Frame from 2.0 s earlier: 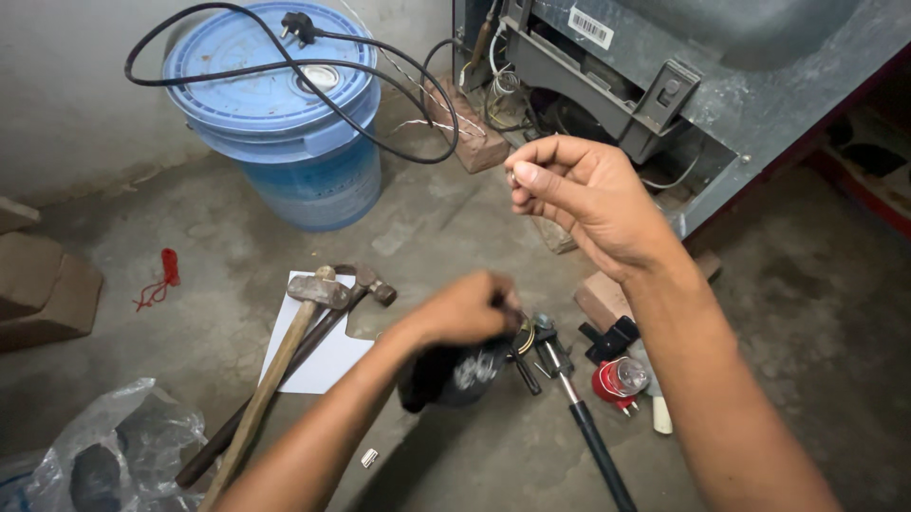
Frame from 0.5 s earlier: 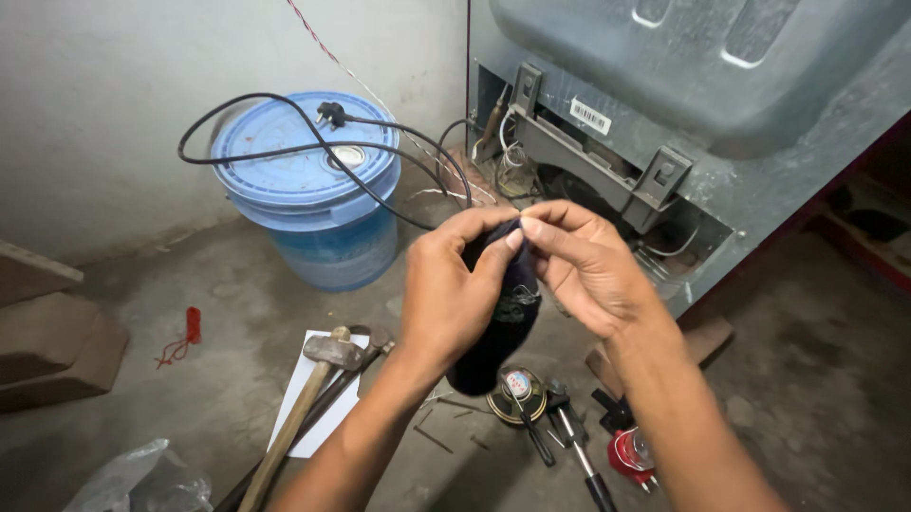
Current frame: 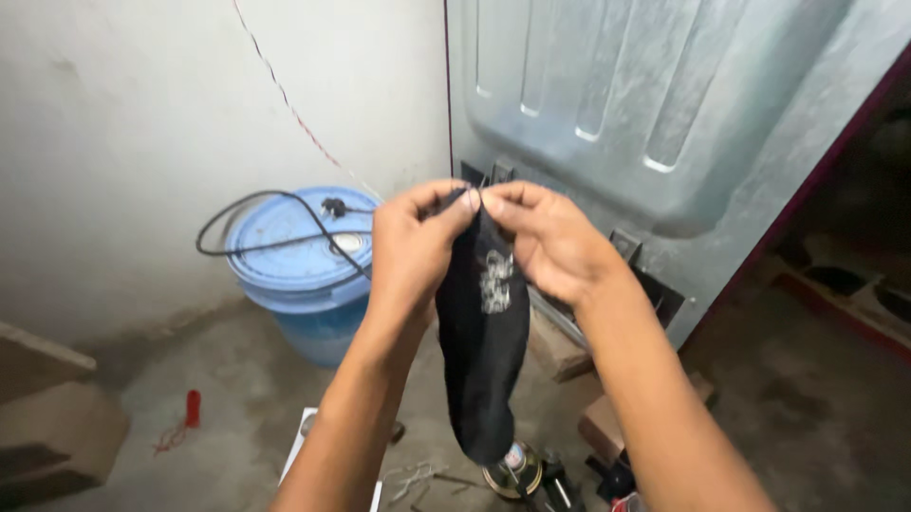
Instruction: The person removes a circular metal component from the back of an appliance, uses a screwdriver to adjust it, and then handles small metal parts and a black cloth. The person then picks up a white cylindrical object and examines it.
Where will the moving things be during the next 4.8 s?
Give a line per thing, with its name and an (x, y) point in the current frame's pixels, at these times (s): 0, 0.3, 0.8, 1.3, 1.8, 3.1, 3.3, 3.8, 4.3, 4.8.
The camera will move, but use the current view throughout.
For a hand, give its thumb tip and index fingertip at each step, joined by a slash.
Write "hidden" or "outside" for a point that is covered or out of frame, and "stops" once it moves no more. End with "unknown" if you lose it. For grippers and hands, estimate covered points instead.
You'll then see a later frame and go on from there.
black cloth with white print: (483, 334) (481, 220) (461, 292) (479, 262) (518, 296) (495, 271) (476, 280) (455, 287) (467, 279) (473, 296)
small round metal valve fitting: (480, 193) (486, 184) (498, 166) (514, 143) (524, 137) (499, 151) (512, 130) (512, 145) (510, 132) hidden
left hand: (475, 196)/(479, 193) (494, 107)/(497, 97) (476, 144)/(477, 134) (483, 124)/(476, 111) (521, 158)/(522, 117) (473, 138)/(468, 91) (450, 126)/(449, 107) (489, 160)/(493, 134) (481, 150)/(477, 125) (494, 149)/(487, 120)
right hand: (497, 199)/(485, 194) (514, 105)/(491, 99) (504, 146)/(485, 152) (536, 143)/(512, 133) (542, 136)/(527, 141) (510, 159)/(532, 88) (517, 147)/(542, 89) (526, 150)/(547, 79) (523, 143)/(542, 76) (512, 148)/(502, 125)

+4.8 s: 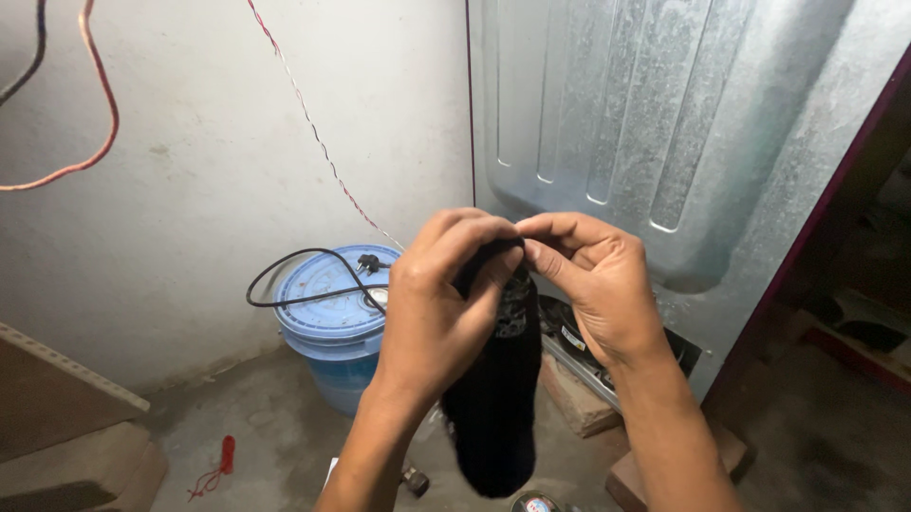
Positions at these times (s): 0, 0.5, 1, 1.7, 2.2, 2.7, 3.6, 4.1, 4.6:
black cloth with white print: (495, 377) (487, 371) (485, 368) (487, 368) (487, 362) (476, 367) (503, 360) (516, 359) (489, 371)
left hand: (513, 253)/(507, 231) (513, 258)/(508, 237) (509, 256)/(503, 234) (504, 255)/(501, 230) (505, 255)/(499, 230) (504, 255)/(501, 237) (504, 255)/(498, 231) (492, 242)/(486, 229) (518, 264)/(521, 242)

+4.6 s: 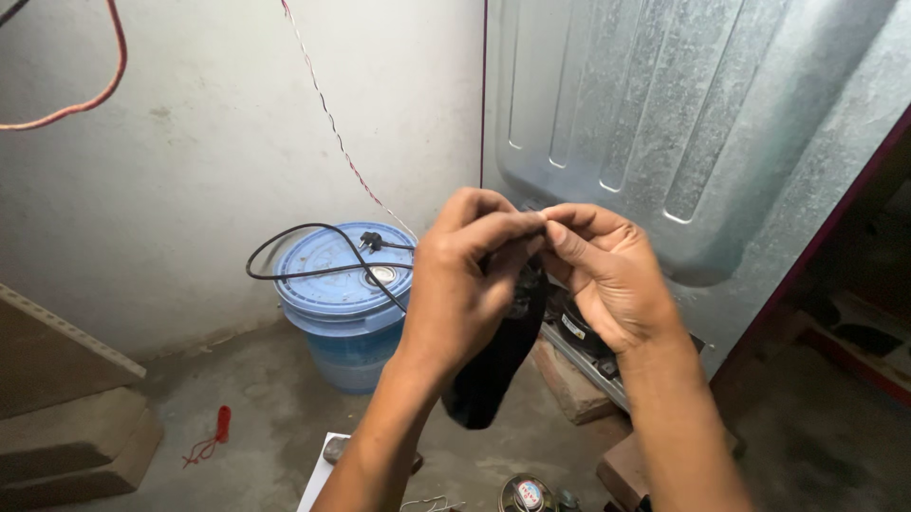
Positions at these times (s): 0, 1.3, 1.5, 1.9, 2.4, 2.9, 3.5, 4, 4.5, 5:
black cloth with white print: (500, 348) (515, 330) (522, 346) (535, 359) (507, 349) (539, 345) (512, 347) (497, 326) (499, 359) (504, 381)
small round metal valve fitting: hidden hidden hidden (529, 235) (548, 235) (538, 230) (531, 235) (531, 224) (535, 227) (539, 231)
left hand: (534, 242)/(538, 220) (525, 248)/(522, 214) (524, 246)/(522, 226) (503, 226)/(514, 212) (532, 249)/(540, 225) (509, 222)/(514, 203) (507, 228)/(506, 208) (516, 242)/(521, 219) (518, 240)/(522, 224) (514, 243)/(519, 227)
right hand: (558, 229)/(548, 215) (553, 240)/(547, 225) (547, 247)/(541, 231) (545, 238)/(539, 224) (554, 237)/(554, 208) (545, 235)/(550, 218) (545, 237)/(547, 218) (545, 232)/(549, 214) (547, 233)/(534, 216) (541, 242)/(527, 225)

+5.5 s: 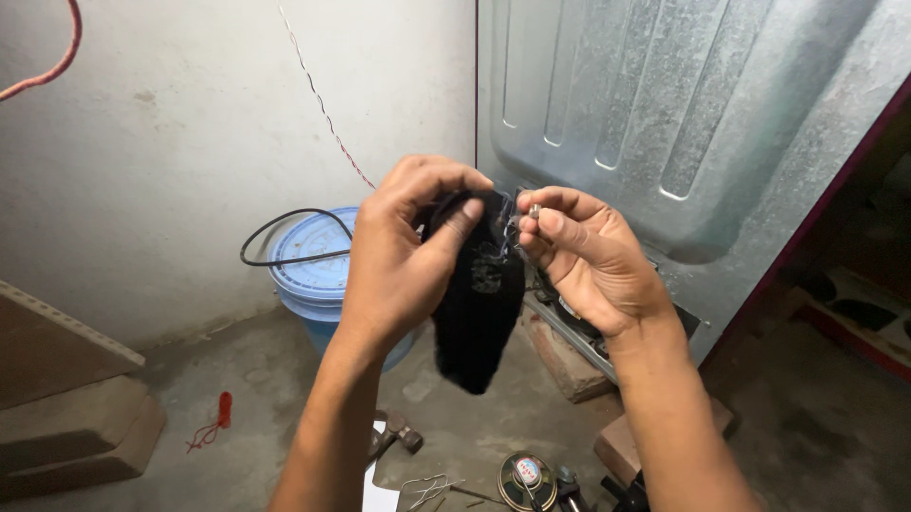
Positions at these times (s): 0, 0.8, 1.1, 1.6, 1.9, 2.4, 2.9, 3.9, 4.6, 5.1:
black cloth with white print: (480, 292) (471, 334) (484, 336) (480, 358) (485, 351) outside stops
small round metal valve fitting: (535, 212) (506, 240) (523, 224) (525, 239) (518, 236) (513, 239) hidden hidden hidden hidden
left hand: (477, 208)/(484, 190) (485, 213)/(490, 204) (510, 234)/(515, 221) (502, 227)/(502, 223) (503, 257)/(501, 252) (539, 400)/(527, 406) (513, 252)/(496, 251) (511, 290)/(502, 280) (510, 292)/(502, 284) (519, 297)/(510, 285)
right hand: (548, 217)/(534, 201) (521, 239)/(514, 228) (541, 223)/(532, 214) (539, 236)/(529, 227) (533, 235)/(530, 232) (525, 237)/(520, 232) (527, 244)/(522, 237) (564, 477)/(561, 468) (571, 510)/(567, 490) outside/(574, 503)

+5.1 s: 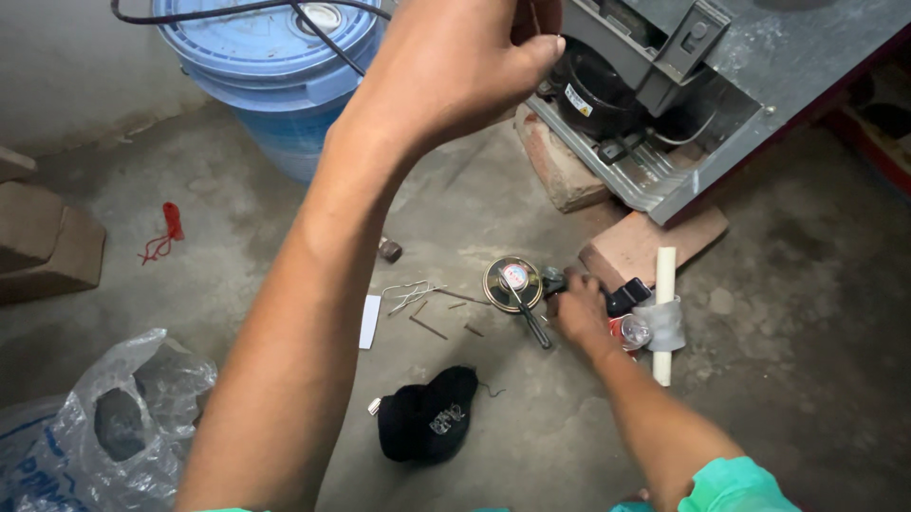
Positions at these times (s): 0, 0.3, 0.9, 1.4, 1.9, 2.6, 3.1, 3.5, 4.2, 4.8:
small round metal valve fitting: hidden hidden (539, 52) (539, 20) (537, 17) outside outside outside outside outside
small silvery-white pin: hidden hidden (546, 112) (548, 21) outside outside outside outside hidden hidden
left hand: (550, 45)/(536, 27) (553, 47)/(543, 29) (526, 36)/(515, 27) (527, 21)/(520, 27) outside/(531, 0) outside outside outside outside outside
right hand: (556, 316)/(552, 308) (553, 320)/(551, 301) (558, 116)/(538, 117) (560, 30)/(530, 26) (552, 18)/(535, 20) outside outside outside outside outside

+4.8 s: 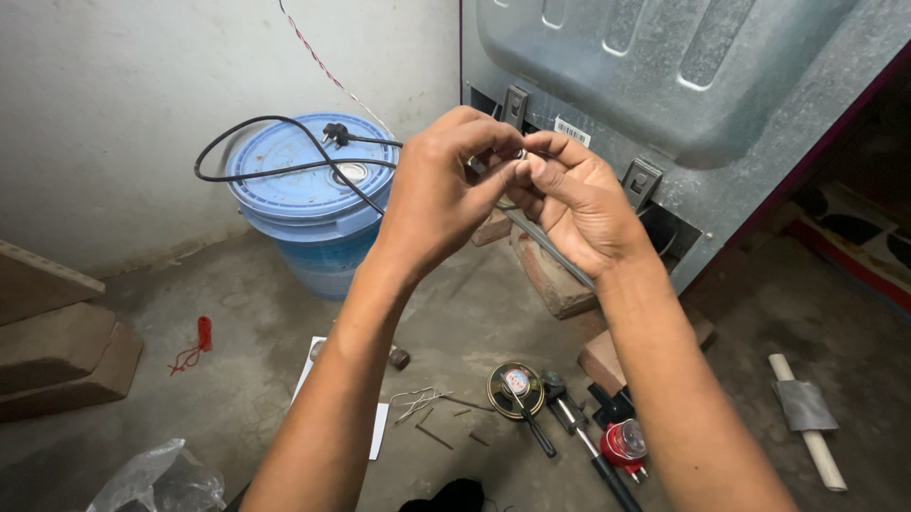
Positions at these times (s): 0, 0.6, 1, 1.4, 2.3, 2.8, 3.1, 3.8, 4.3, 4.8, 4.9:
right hand: (541, 164)/(531, 145) (550, 142)/(520, 166) (549, 146)/(522, 167) (539, 158)/(526, 159) (538, 157)/(528, 149) (540, 152)/(531, 139) (543, 147)/(534, 144) (544, 149)/(539, 164) (548, 150)/(525, 173) (548, 331)/(554, 335) (553, 365)/(550, 354)

